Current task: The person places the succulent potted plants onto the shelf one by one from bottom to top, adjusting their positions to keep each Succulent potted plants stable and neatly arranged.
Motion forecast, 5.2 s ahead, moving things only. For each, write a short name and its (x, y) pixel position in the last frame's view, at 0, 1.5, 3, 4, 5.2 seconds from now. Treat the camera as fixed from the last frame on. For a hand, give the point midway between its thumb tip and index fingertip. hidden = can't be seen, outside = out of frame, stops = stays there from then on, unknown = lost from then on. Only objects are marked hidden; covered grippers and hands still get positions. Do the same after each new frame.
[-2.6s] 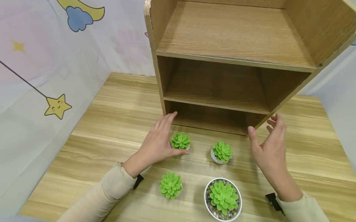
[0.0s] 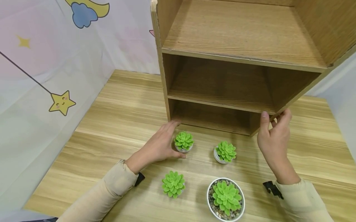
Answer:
right hand: (265, 107) (268, 103) (270, 102) (270, 101) (269, 106)

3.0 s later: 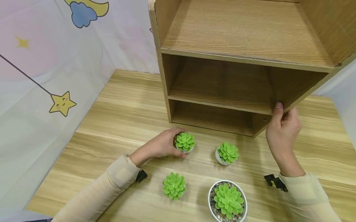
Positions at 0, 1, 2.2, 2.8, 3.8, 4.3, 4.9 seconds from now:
small green succulent in white pot: (185, 142) (186, 142) (187, 142) (188, 142) (189, 137) (189, 135) (190, 132)
left hand: (184, 144) (182, 143) (183, 144) (184, 144) (185, 138) (185, 137) (185, 134)

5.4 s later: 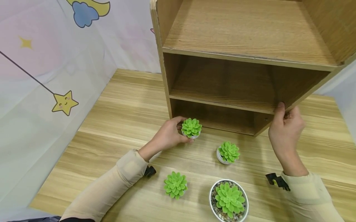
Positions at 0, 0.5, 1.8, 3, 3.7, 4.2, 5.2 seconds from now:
small green succulent in white pot: (192, 128) (193, 126) (193, 123) (193, 119) (193, 117) (192, 117) (194, 115)
left hand: (187, 130) (189, 129) (189, 125) (188, 122) (188, 120) (188, 119) (191, 118)

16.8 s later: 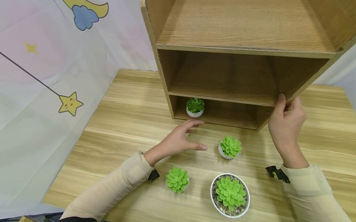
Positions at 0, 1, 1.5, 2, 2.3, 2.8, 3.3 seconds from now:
left hand: (202, 134) (207, 137) (211, 137) (215, 139) unknown

